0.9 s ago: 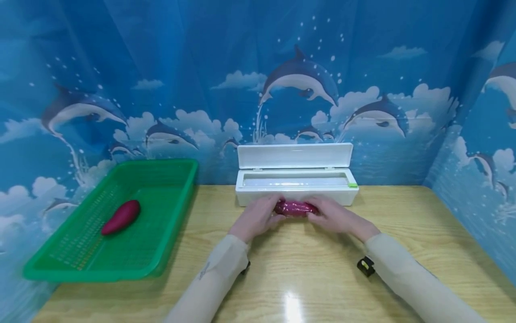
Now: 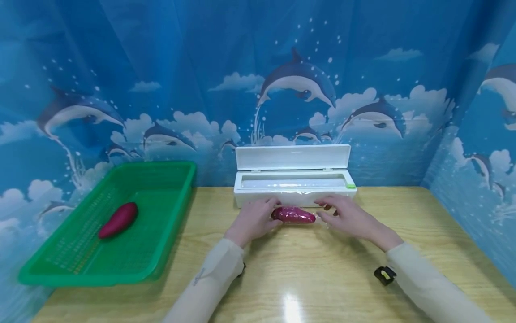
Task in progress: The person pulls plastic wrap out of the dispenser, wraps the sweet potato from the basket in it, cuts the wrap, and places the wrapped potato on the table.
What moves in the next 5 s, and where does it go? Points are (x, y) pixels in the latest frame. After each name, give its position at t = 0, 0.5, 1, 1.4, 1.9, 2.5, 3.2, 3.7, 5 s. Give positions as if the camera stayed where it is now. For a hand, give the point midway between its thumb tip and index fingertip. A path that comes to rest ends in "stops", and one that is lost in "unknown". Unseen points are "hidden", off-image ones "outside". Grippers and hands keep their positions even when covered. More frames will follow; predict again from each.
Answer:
clear plastic wrap sheet: (294, 213) (301, 215) (330, 213) stops
green slide cutter: (351, 186) (351, 186) (351, 186) (351, 186) (351, 186) (351, 186) (349, 186) (347, 186) (326, 187)
left hand: (281, 215) (282, 218) (307, 196) (329, 187) (338, 184) (348, 185) (347, 187) (344, 188) (322, 188)
right hand: (316, 208) (352, 187) (341, 182) stops

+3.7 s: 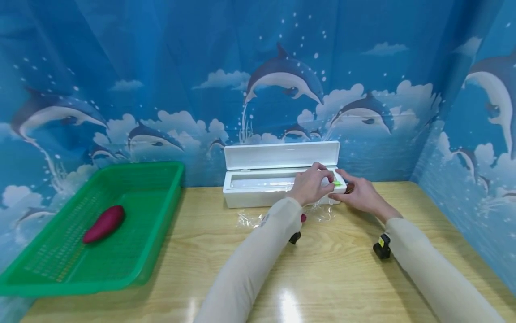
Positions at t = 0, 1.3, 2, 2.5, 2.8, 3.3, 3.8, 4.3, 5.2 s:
green slide cutter: (336, 183) (316, 184) (292, 185) (289, 186) (282, 185) (262, 186) (250, 187) (235, 187) (229, 187)
left hand: (334, 185) (312, 186) (290, 186) (285, 186) (278, 187) (259, 187) (249, 189) (234, 191) (233, 190)

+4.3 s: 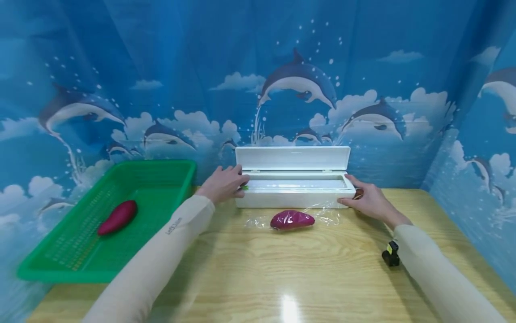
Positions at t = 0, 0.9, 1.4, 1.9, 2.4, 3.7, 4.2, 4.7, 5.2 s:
purple sweet potato: (292, 220) (292, 220) (292, 220) (292, 220) (292, 220) (295, 220) (299, 234) (295, 236) (295, 236)
clear plastic wrap sheet: (293, 215) (293, 215) (293, 215) (294, 215) (294, 217) (295, 220) (299, 234) (296, 236) (295, 236)
left hand: (244, 191) (243, 190) (256, 194) (256, 199) (257, 231) (291, 218) (275, 230) (279, 228) (274, 228)
right hand: (342, 186) (342, 186) (340, 188) (336, 198) (333, 217) (306, 223) (317, 237) (312, 233) (296, 238)

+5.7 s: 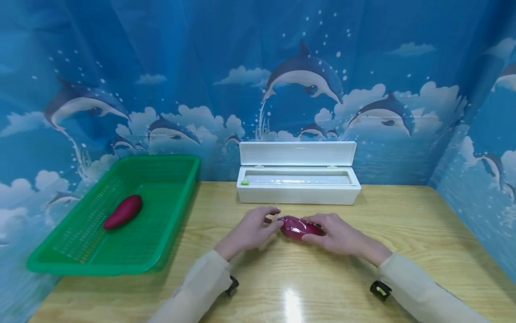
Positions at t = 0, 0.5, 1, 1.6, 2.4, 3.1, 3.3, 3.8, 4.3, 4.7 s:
purple sweet potato: (301, 229) (298, 229) (297, 226) (296, 226) (320, 224) (397, 209) (412, 207) (416, 203) (413, 208) (412, 207)
clear plastic wrap sheet: (301, 229) (298, 229) (297, 226) (296, 226) (320, 224) (397, 209) (412, 207) (416, 203) (413, 208) (412, 207)
left hand: (281, 218) (293, 226) (290, 221) (287, 228) (280, 196) stops
right hand: (301, 230) (301, 229) (303, 226) (303, 229) (327, 230) (404, 217) (417, 212) (418, 205) (413, 208) (414, 209)

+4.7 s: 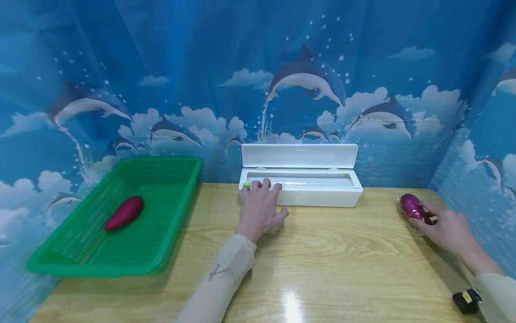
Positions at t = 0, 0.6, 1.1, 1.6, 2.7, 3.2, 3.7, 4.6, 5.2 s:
left hand: (282, 197) (277, 192) (271, 184) (270, 179) (261, 180) (260, 179) (252, 179) (253, 174) (252, 171)
right hand: (416, 211) (414, 199) (367, 185) (340, 180) (340, 178) (337, 181) (337, 178) (339, 177) (340, 175)

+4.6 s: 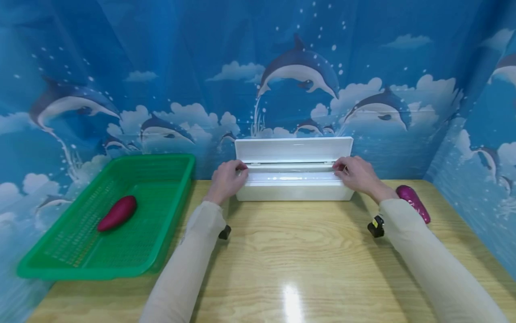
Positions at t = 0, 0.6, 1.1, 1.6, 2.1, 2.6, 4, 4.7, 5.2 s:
clear plastic wrap sheet: (292, 173) (291, 173) (291, 173) (290, 173) (291, 172) (292, 171) (293, 157) (294, 150) (293, 146)
left hand: (247, 170) (246, 167) (245, 166) (245, 165) (244, 161) (240, 155) (238, 135) (236, 126) (235, 119)
right hand: (334, 171) (335, 169) (333, 170) (332, 168) (337, 167) (340, 160) (345, 139) (347, 128) (349, 122)

